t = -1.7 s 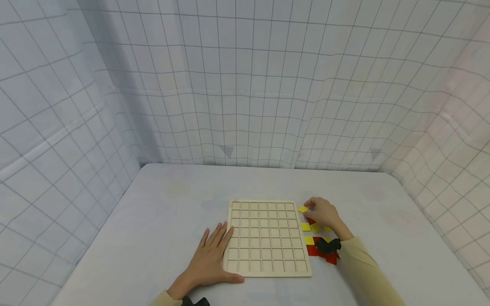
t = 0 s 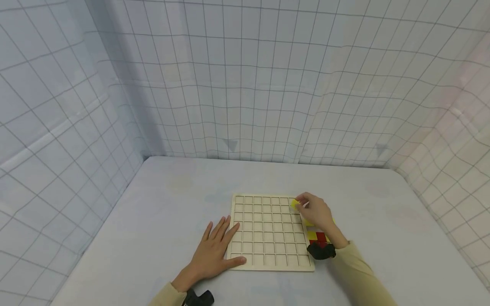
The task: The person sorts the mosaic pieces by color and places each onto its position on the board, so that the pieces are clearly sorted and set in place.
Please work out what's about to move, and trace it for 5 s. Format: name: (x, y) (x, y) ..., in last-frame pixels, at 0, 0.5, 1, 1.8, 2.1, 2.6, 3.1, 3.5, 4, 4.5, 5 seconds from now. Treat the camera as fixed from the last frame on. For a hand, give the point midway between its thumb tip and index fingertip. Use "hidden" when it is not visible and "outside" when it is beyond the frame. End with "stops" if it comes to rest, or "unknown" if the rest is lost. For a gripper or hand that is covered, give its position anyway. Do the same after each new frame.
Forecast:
yellow square tile: (295, 204) (278, 207) (262, 209) (250, 214) stops
right hand: (288, 203) (271, 206) (257, 209) (244, 212) stops

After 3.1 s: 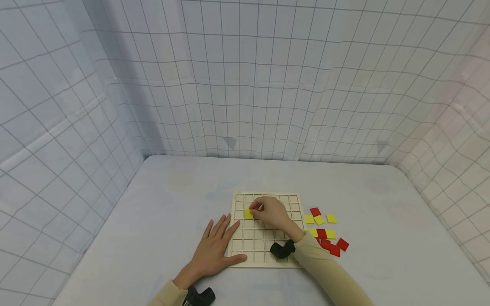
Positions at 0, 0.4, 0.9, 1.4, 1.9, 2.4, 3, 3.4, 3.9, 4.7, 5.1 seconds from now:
right hand: (242, 211) (242, 211) (242, 211) (242, 212) (245, 211) (261, 208) (283, 210) (292, 213) (298, 217) stops

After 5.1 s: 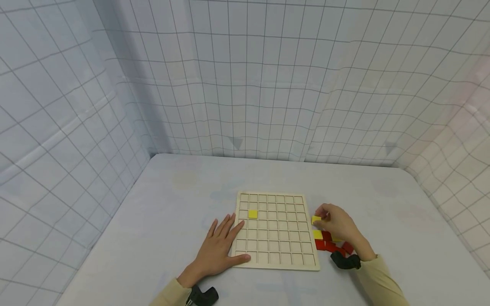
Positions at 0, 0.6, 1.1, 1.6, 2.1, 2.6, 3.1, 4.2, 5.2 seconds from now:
yellow square tile: (316, 219) (315, 221) (314, 218) (311, 215) (295, 212) (280, 213) (269, 214) (263, 215) (263, 215)
right hand: (307, 220) (307, 219) (306, 217) (303, 214) (288, 212) (273, 212) (262, 212) (257, 213) (256, 213)

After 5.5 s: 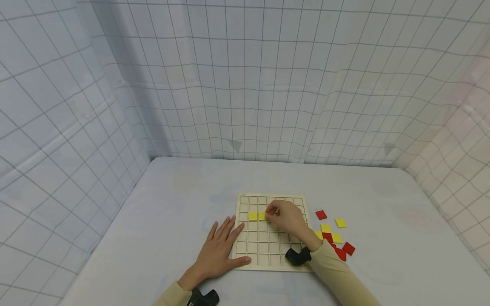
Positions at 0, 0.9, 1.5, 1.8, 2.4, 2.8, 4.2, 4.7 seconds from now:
right hand: (258, 216) (290, 211) (304, 224) (306, 230) stops

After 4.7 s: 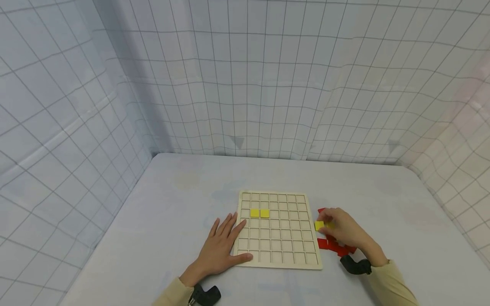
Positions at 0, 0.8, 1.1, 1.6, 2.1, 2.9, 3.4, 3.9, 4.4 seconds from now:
yellow square tile: (319, 225) (318, 221) (315, 217) (302, 214) (287, 214) (276, 214) stops
right hand: (310, 227) (311, 221) (309, 217) (295, 212) (279, 213) (269, 213) stops

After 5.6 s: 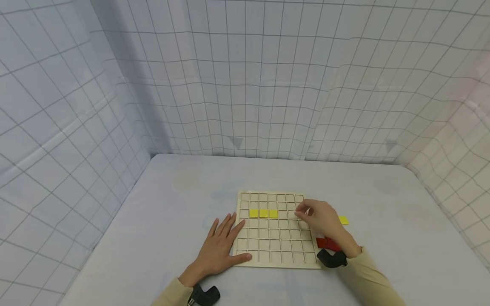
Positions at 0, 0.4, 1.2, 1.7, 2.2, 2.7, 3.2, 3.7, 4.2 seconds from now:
right hand: (288, 214) (305, 218) (319, 226) (320, 226) (319, 226) (319, 226) (319, 224) (317, 222) (317, 217)

